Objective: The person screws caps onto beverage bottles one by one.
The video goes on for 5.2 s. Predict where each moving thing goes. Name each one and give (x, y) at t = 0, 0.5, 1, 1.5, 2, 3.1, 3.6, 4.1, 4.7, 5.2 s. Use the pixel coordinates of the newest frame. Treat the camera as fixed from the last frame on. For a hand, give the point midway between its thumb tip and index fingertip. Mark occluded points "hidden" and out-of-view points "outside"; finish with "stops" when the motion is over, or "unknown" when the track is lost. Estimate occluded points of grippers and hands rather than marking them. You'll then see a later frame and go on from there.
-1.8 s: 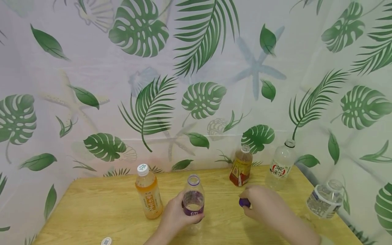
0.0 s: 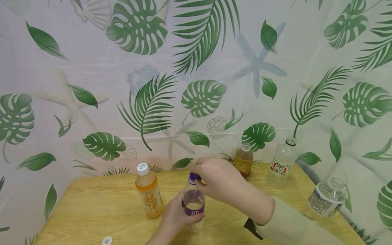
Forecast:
right hand: (201, 175) (200, 175) (199, 175) (197, 175) (196, 172) (195, 173) (197, 173) (200, 174) (198, 173) (205, 183)

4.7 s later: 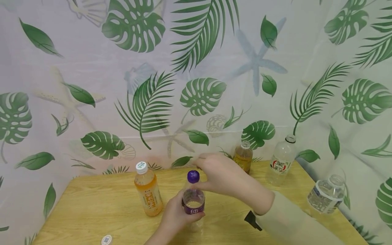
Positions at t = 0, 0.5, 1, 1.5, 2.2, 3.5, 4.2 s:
clear bottle with purple label: (194, 201) (194, 202) (194, 201) (194, 201) (194, 201) (184, 192) (176, 193)
purple bottle cap: (194, 176) (194, 176) (193, 177) (193, 177) (193, 176) (183, 166) (173, 167)
left hand: (205, 193) (206, 194) (205, 195) (206, 194) (205, 196) (188, 188) (182, 192)
right hand: (198, 173) (206, 182) (206, 193) (202, 198) (201, 198) (191, 188) (184, 188)

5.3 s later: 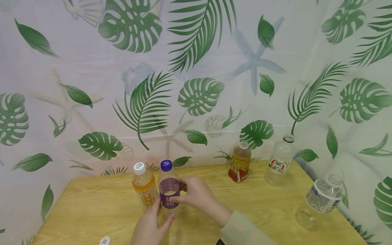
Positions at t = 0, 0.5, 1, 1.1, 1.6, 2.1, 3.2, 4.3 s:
left hand: (177, 195) (176, 195) (175, 196) (174, 196) (172, 194) (167, 190) (144, 187) (124, 202)
right hand: (179, 186) (178, 186) (179, 185) (180, 185) (188, 175) (200, 160) (231, 138) (245, 142)

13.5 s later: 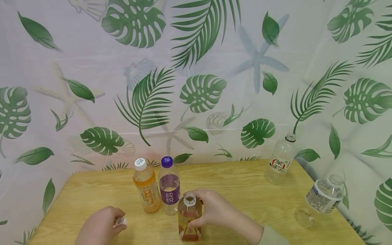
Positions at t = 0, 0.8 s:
white bottle cap with printed code: (121, 221) (149, 200)
left hand: (138, 216) (162, 196)

